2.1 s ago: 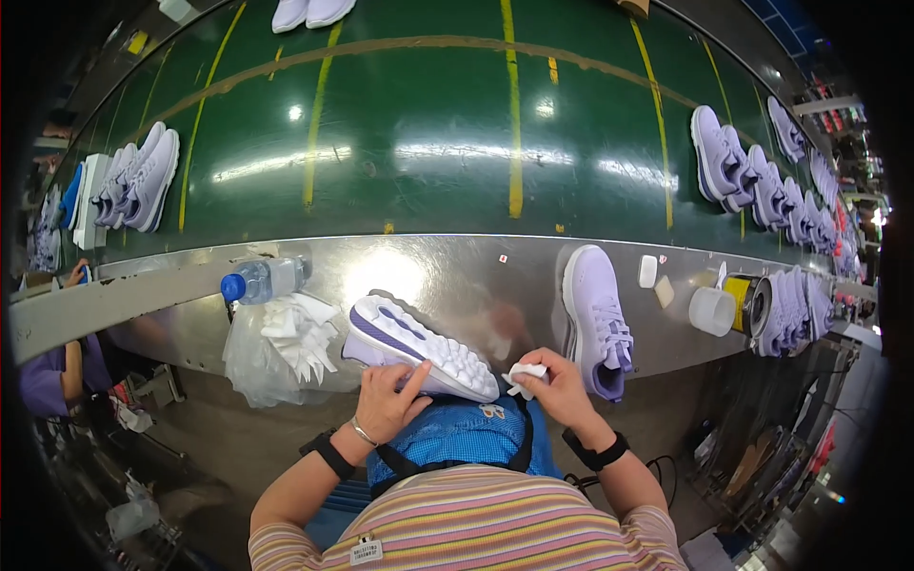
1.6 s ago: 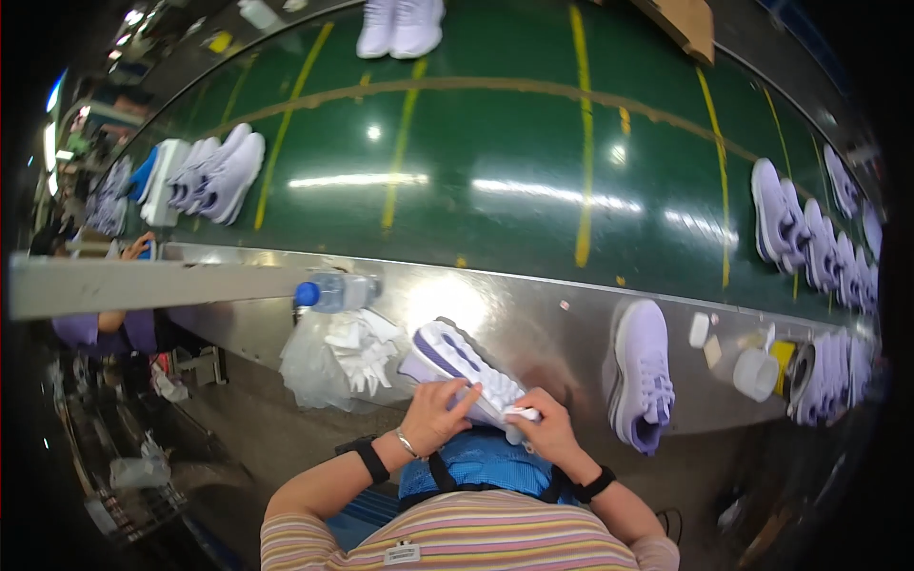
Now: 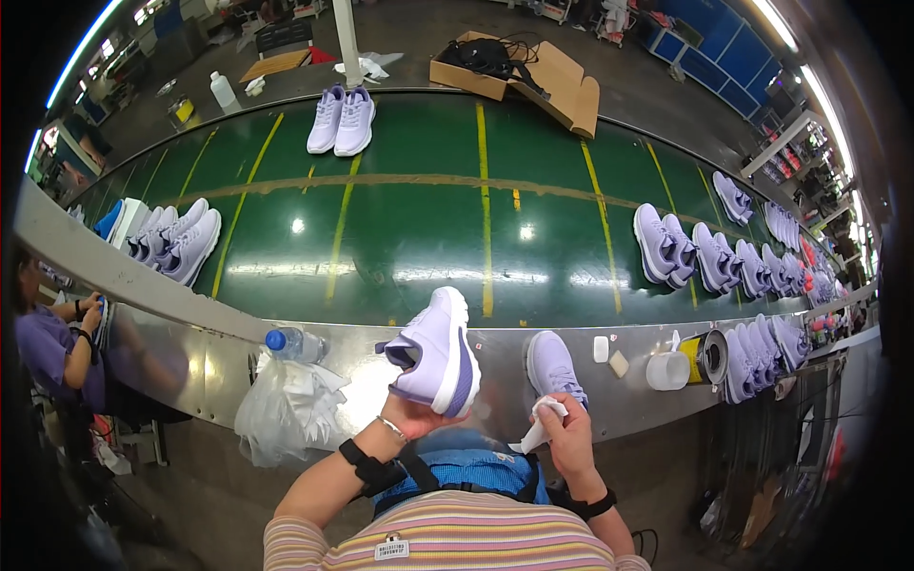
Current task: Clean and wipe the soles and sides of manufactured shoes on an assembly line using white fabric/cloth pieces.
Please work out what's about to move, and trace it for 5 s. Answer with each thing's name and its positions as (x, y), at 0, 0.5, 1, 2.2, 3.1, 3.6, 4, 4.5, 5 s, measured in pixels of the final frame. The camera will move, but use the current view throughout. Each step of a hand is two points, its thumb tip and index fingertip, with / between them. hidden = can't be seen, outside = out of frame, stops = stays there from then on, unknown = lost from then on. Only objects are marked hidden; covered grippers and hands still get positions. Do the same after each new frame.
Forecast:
lavender sneaker with white sole: (436, 354) (439, 342) (427, 354) (492, 391) (474, 399) (515, 479) (513, 483) (510, 481) (525, 471)
lavender sneaker with white sole: (554, 371) (554, 371) (554, 371) (544, 388) stops
white wiping cloth: (540, 423) (517, 402) (475, 373) hidden (587, 411) (577, 437) (575, 452) (570, 451) (607, 436)
left hand: (413, 360)/(449, 361) (429, 334)/(462, 333) (433, 359)/(458, 353) (496, 442)/(466, 401) (466, 443)/(438, 402) (447, 499)/(502, 451) (448, 500)/(502, 456) (449, 503)/(500, 458) (458, 488)/(510, 447)
right hand: (540, 408)/(539, 402) (501, 401)/(512, 393) (471, 359)/(485, 359) (555, 422)/(562, 391) (574, 416)/(575, 388) (578, 441)/(570, 436) (570, 458)/(565, 450) (555, 463)/(554, 456) (610, 412)/(607, 414)

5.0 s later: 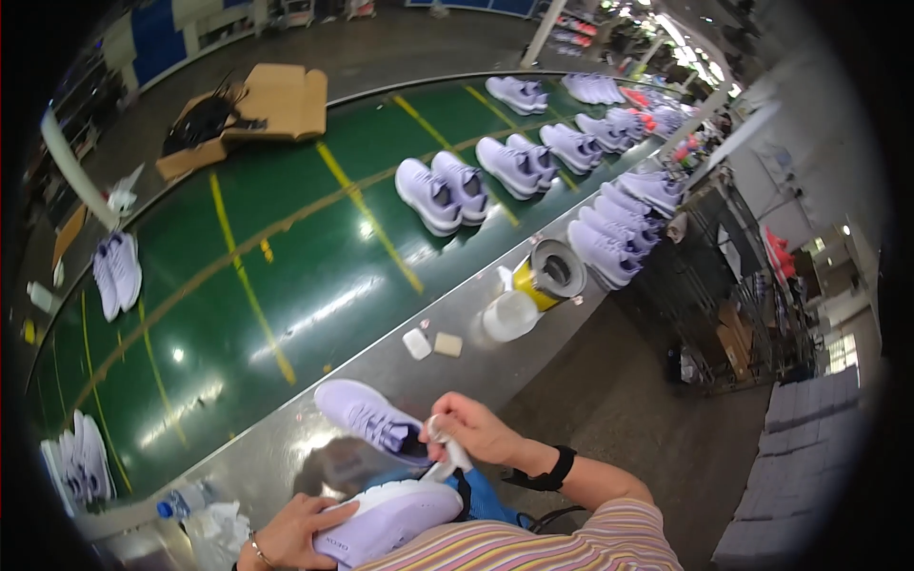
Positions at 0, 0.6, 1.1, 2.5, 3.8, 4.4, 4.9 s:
lavender sneaker with white sole: (388, 520) (399, 489) (394, 495) hidden (393, 530) (297, 483) (288, 479)
white wiping cloth: (447, 450) (531, 321) hidden (443, 464) (432, 482) (349, 469) (358, 480)
left hand: (338, 562)/(355, 508) (343, 546)/(354, 487) (345, 551)/(353, 490) unknown
right hand: (433, 426)/(434, 427) (527, 322)/(525, 319) (509, 319)/(510, 318) (439, 480)/(431, 473) (420, 500)/(417, 492) (337, 475)/(337, 471) (352, 482)/(348, 475)

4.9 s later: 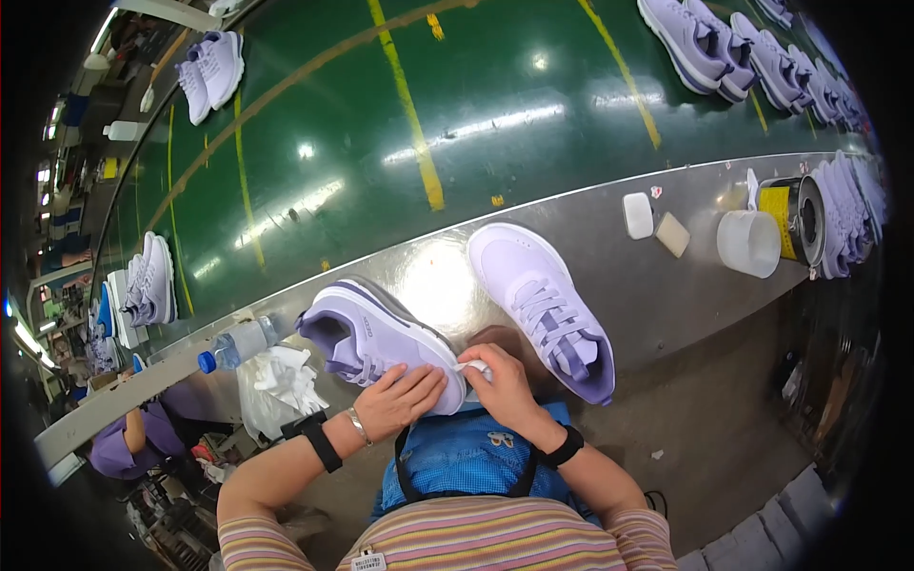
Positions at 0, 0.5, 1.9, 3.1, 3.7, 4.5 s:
lavender sneaker with white sole: (383, 343) (379, 341) (371, 351) (376, 343) (401, 351) (395, 253)
lavender sneaker with white sole: (543, 308) (543, 308) (543, 308) (543, 308) (543, 308) (516, 256)
white wiping cloth: (476, 368) (448, 352) (451, 360) (557, 414) (638, 289) (638, 289)
left hand: (419, 401)/(445, 379) (420, 399)/(445, 381) (423, 399)/(437, 386) (421, 397)/(443, 375) (345, 320)/(373, 303) (365, 273)/(397, 266)
right hand: (467, 369)/(466, 357) (452, 352)/(446, 348) (432, 362)/(440, 360) (536, 410)/(537, 404) (604, 347)/(599, 289) (549, 243)/(535, 242)

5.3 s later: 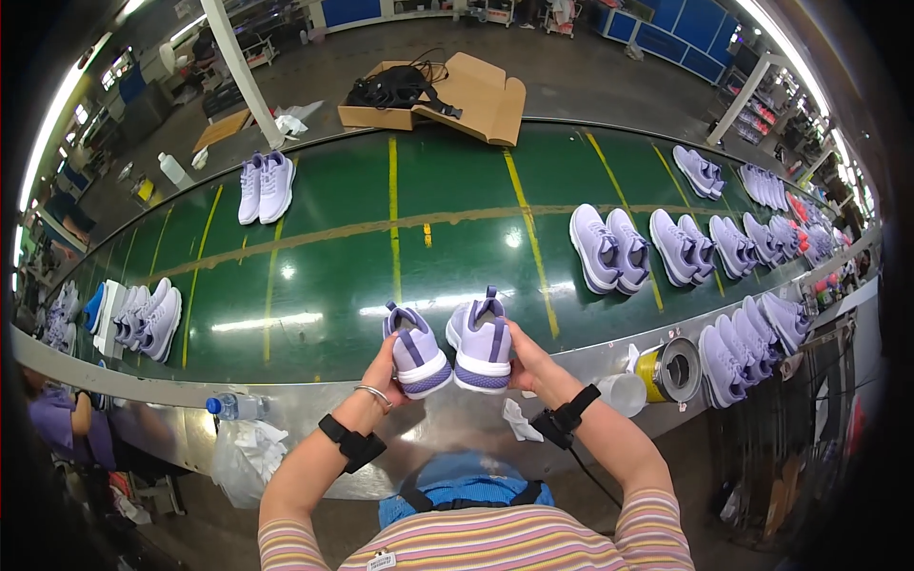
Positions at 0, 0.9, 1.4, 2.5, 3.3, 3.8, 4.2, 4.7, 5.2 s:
lavender sneaker with white sole: (414, 350) (421, 363) (414, 364) (679, 404) (766, 378) (768, 346) (764, 344) (758, 343) (756, 342)
lavender sneaker with white sole: (480, 343) (498, 357) (495, 360) (722, 437) (774, 392) (766, 345) (769, 341) (778, 332) (776, 332)
left hand: (393, 330)/(421, 339) (397, 380)/(424, 373) (397, 407)/(406, 391) (632, 439)/(646, 411) (744, 408)/(742, 387) (755, 363)/(748, 353) (751, 368)/(743, 357) (745, 366)/(734, 369) (746, 386)/(734, 393)
right hand: (500, 316)/(481, 334) (524, 369)/(503, 359) (521, 380)/(505, 372) (719, 463)/(718, 439) (776, 406)/(770, 397) (771, 345)/(763, 343) (773, 347)/(766, 340) (781, 355)/(782, 341) (782, 344)/(787, 335)

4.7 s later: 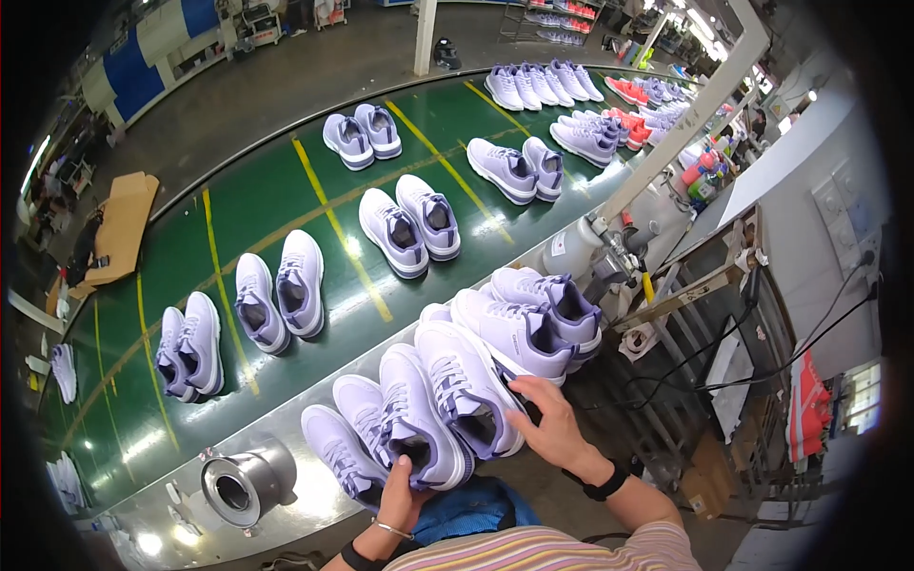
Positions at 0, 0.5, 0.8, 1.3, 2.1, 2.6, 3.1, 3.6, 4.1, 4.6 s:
white wiping cloth: (183, 522) (183, 522) (183, 522) (183, 522) (183, 522) (183, 522) (195, 509) (179, 565) (239, 493) (235, 480)
lavender sneaker with white sole: (510, 335) (512, 330) (520, 300) (488, 331) outside outside outside outside (206, 564) (210, 565)
left hand: (405, 456)/(416, 446) (397, 496)/(409, 491) (391, 460)/(386, 430) (485, 327)/(484, 313) outside outside outside outside outside/(200, 557) outside/(205, 557)
right hand: (509, 417)/(516, 381) (538, 373)/(547, 352) (550, 368)/(572, 348) (513, 408)/(541, 387) (377, 549)/(361, 537) outside/(248, 567) (189, 500)/(191, 493) (178, 548)/(178, 543) (251, 487)/(249, 482) (251, 479)/(250, 473)

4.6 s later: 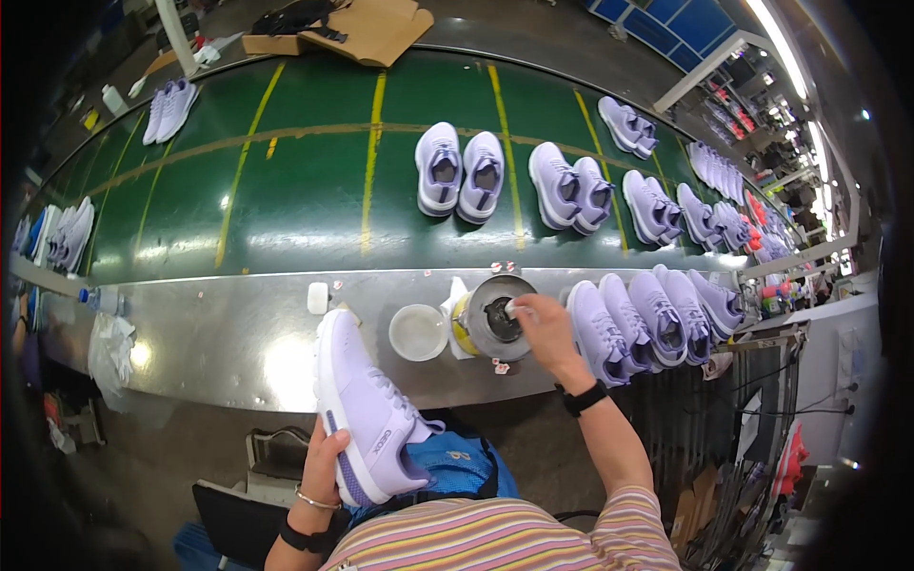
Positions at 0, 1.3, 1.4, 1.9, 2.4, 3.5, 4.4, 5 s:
white wiping cloth: (511, 308) (363, 448) (371, 473) (372, 466) (371, 459) (371, 477) (383, 429) (338, 437)
lavender sneaker with white sole: (366, 411) (359, 451) (356, 458) (354, 449) (355, 453) (349, 448) (305, 406) (315, 407)
left hand: (344, 433)/(346, 398) (359, 482)/(330, 443) (352, 483)/(327, 446) (355, 488)/(331, 443) (360, 494)/(328, 445) (351, 482)/(324, 440) (291, 423)/(283, 392) (316, 443)/(291, 400)
right hand: (517, 316)/(518, 310) (375, 462)/(368, 454) (380, 480)/(374, 474) (371, 472)/(367, 465) (372, 468)/(368, 459) (367, 471)/(360, 464) (373, 436)/(374, 425) (334, 437)/(335, 427)

